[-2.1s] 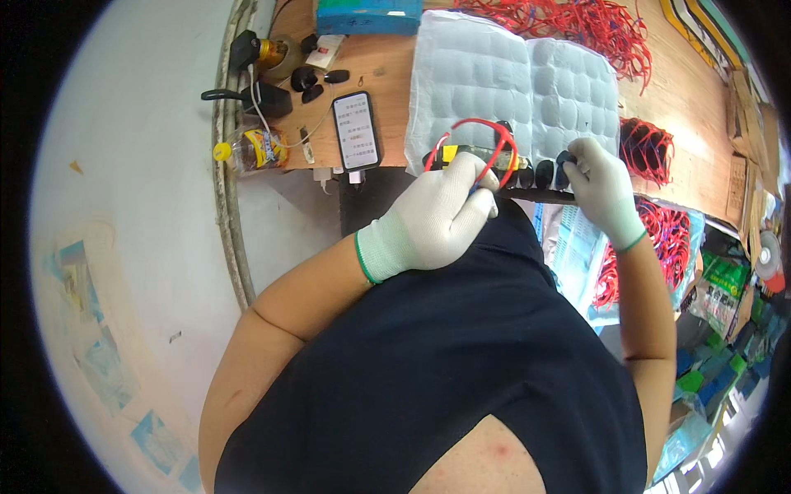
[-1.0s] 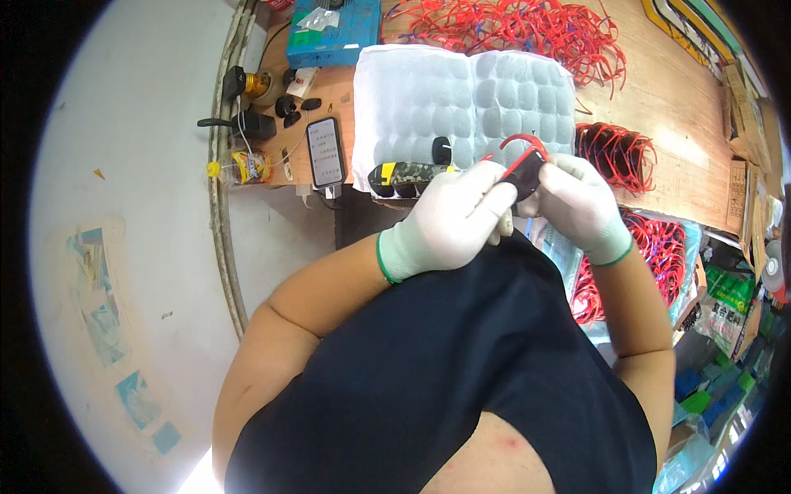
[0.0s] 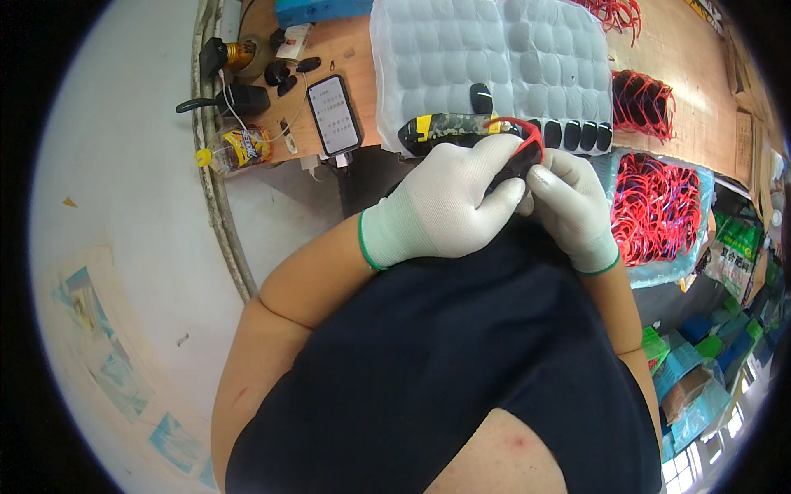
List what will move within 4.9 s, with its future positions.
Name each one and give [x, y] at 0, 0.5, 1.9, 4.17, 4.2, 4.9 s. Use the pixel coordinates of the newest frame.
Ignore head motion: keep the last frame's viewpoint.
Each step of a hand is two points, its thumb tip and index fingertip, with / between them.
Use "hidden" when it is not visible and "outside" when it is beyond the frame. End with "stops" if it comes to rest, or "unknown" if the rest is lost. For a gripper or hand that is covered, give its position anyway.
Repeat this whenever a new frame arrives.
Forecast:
red and blue sunglasses frame: [525, 144] [527, 175] [594, 135] [559, 144] [557, 144] [549, 137]
dark sunglasses lens: [522, 162] [518, 193] [586, 164] hidden hidden hidden
dark sunglasses lens: [482, 99] [482, 99] [468, 92] [538, 143] [536, 143] [527, 140]
left hand: [512, 185]/[526, 150] [493, 218]/[510, 183] [481, 94]/[443, 84] [517, 128]/[539, 126] [512, 131]/[534, 128] [508, 112]/[518, 130]
right hand: [532, 167]/[515, 183] [519, 197]/[537, 157] [577, 172]/[581, 129] [559, 170]/[535, 171] [557, 172]/[532, 174] [550, 165]/[556, 172]

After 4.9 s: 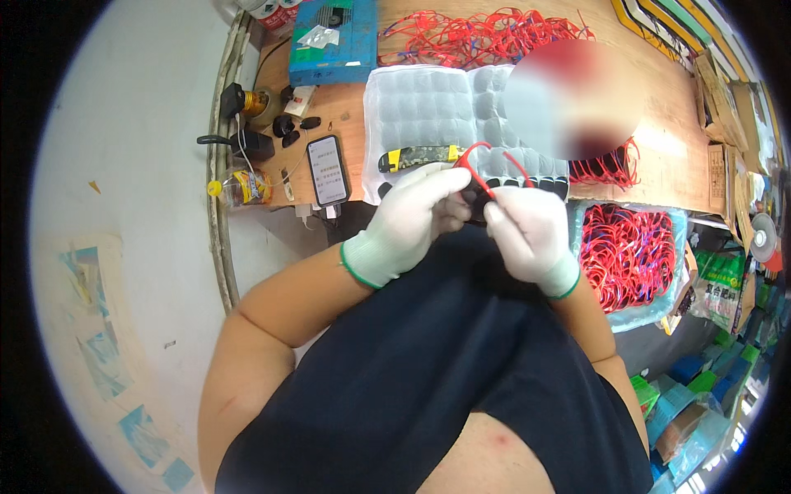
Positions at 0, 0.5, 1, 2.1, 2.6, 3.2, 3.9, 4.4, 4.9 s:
red and blue sunglasses frame: [487, 188] [524, 184] [514, 197] [585, 199] [622, 159] [620, 156] [632, 159] stops
red and blue sunglasses frame: hidden hidden hidden hidden [444, 24] outside [447, 44] [415, 173] [474, 195]
dark sunglasses lens: [473, 193] [517, 193] [496, 192] [576, 191] hidden hidden hidden hidden hidden
dark sunglasses lens: [560, 189] [560, 189] [560, 189] [560, 189] [560, 189] [560, 189] [558, 190] [565, 168] [472, 189]
left hand: [456, 170]/[465, 185] [500, 190]/[503, 196] [487, 209]/[494, 210] [519, 101]/[515, 106] [451, 13]/[445, 19] outside [454, 48]/[454, 41] [412, 187]/[420, 177] [463, 218]/[472, 214]
right hand: [489, 210]/[496, 216] [523, 214]/[520, 214] [500, 216]/[499, 223] [582, 223]/[567, 200] [623, 159]/[622, 158] [617, 157]/[614, 162] [549, 191]/[556, 198] [564, 178]/[564, 164] [498, 192]/[497, 171]

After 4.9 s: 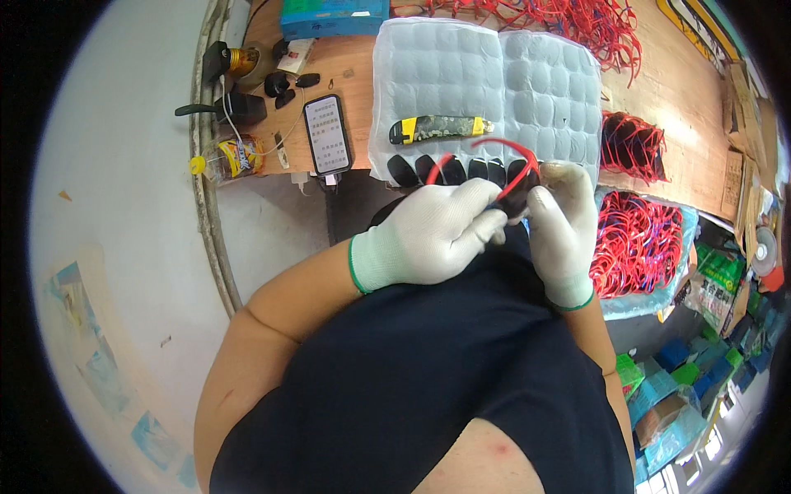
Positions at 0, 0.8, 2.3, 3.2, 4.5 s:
red and blue sunglasses frame: [507, 189] [561, 200] [620, 211] [599, 199] [585, 205]
dark sunglasses lens: [517, 198] [597, 216] [620, 235] [596, 227] [570, 225]
dark sunglasses lens: [497, 173] [497, 173] [489, 174] [578, 196] [563, 196]
left hand: [493, 218]/[503, 211] [552, 226]/[554, 217] [485, 189]/[478, 157] [525, 189]/[510, 169] [431, 201]/[413, 143]
right hand: [535, 189]/[534, 161] [582, 219]/[570, 226] [591, 247]/[621, 187] [580, 218]/[576, 193] [565, 219]/[565, 195]

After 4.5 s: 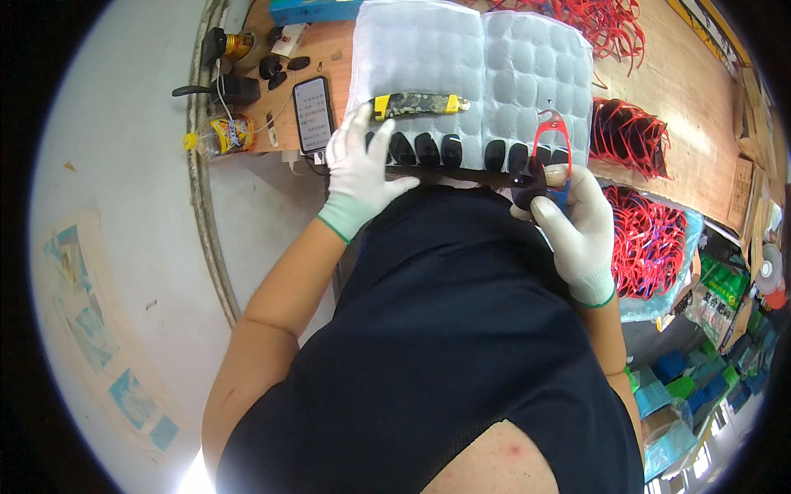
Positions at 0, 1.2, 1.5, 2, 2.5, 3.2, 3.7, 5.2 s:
red and blue sunglasses frame: [560, 185] [526, 184] [505, 155] [495, 151] [477, 159] [461, 168] [449, 168] [440, 158]
dark sunglasses lens: [533, 174] [490, 188] [498, 161] [480, 159] [461, 162] [451, 174] [436, 169] [424, 162]
left hand: [409, 181]/[390, 121] [473, 178]/[488, 172] [471, 136]/[501, 145] [452, 127]/[486, 137] [438, 133]/[458, 150] [423, 168]/[442, 166] [411, 159]/[422, 173] [398, 154]/[411, 175]
right hand: [535, 200]/[538, 174] [502, 215]/[506, 201] [503, 193]/[488, 193] [497, 182]/[474, 186] [472, 192]/[469, 190] [454, 200]/[452, 195] [433, 199]/[436, 189] [408, 189]/[431, 185]

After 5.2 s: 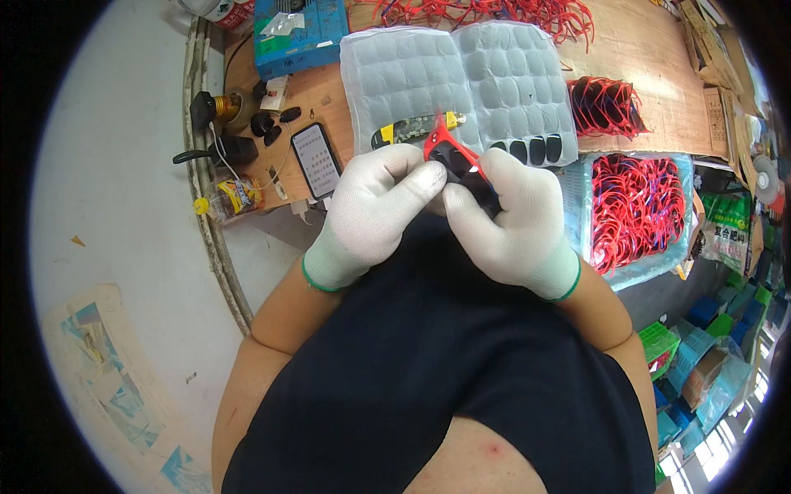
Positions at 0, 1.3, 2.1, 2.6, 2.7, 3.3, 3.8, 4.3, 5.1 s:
red and blue sunglasses frame: [471, 161] [540, 129] [623, 104] [640, 108] stops
red and blue sunglasses frame: hidden hidden outside [475, 124] [468, 143] [421, 185] [484, 152] [542, 147] [483, 188]
dark sunglasses lens: [457, 168] [537, 117] hidden hidden hidden hidden hidden hidden hidden
dark sunglasses lens: [554, 148] [554, 148] [554, 148] [554, 148] [549, 146] [549, 145] [505, 160] [559, 153] [487, 193]
left hand: [435, 165]/[447, 183] [538, 117]/[540, 109] outside [479, 138]/[487, 115] [479, 156]/[485, 131] [423, 207]/[427, 183] [487, 177]/[479, 174] [545, 177]/[539, 176] [470, 213]/[470, 215]
right hand: [453, 193]/[469, 186] [551, 150]/[556, 149] [625, 102]/[622, 108] [560, 144]/[563, 152] [547, 149]/[555, 147] [545, 148]/[543, 132] [515, 160]/[507, 140] [564, 136]/[535, 151] [501, 171]/[486, 192]

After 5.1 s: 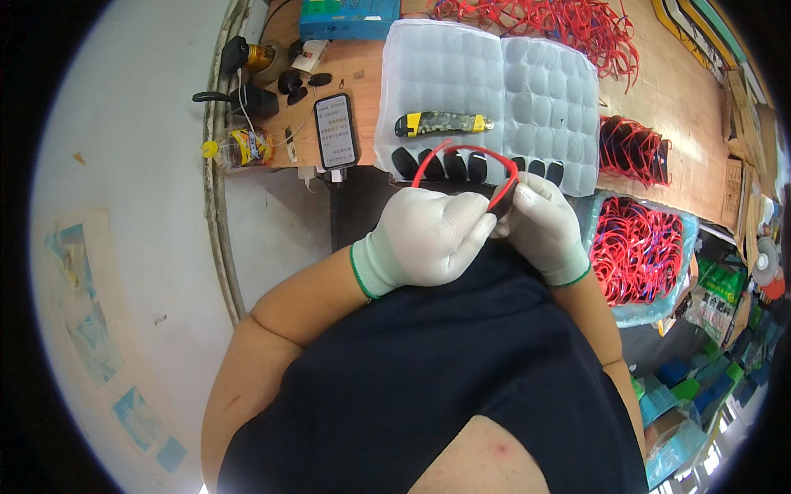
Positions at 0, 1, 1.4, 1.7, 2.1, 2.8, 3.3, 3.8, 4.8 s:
red and blue sunglasses frame: [498, 198] [472, 210] [484, 209] [482, 200] [517, 199] [591, 160] [624, 186] [544, 199] [521, 195]
dark sunglasses lens: [502, 204] [483, 225] [486, 221] [484, 211] [515, 214] [604, 185] [617, 207] hidden hidden
dark sunglasses lens: [477, 167] [477, 167] [477, 167] [477, 167] [477, 167] [474, 173] [514, 181] [528, 195] [509, 204]
left hand: [480, 219]/[479, 221] [455, 232]/[470, 239] [458, 229]/[466, 227] [466, 234]/[487, 196] [499, 240]/[517, 198] [474, 183]/[474, 157] [517, 194]/[511, 174] [514, 172]/[536, 174] [488, 205]/[497, 196]
right hand: [520, 186]/[500, 202] [512, 208]/[488, 222] [509, 211]/[488, 216] [491, 220]/[484, 221] [511, 219]/[502, 236] [606, 203]/[589, 175] [595, 214]/[608, 173] [532, 228]/[517, 218] [509, 225]/[509, 216]

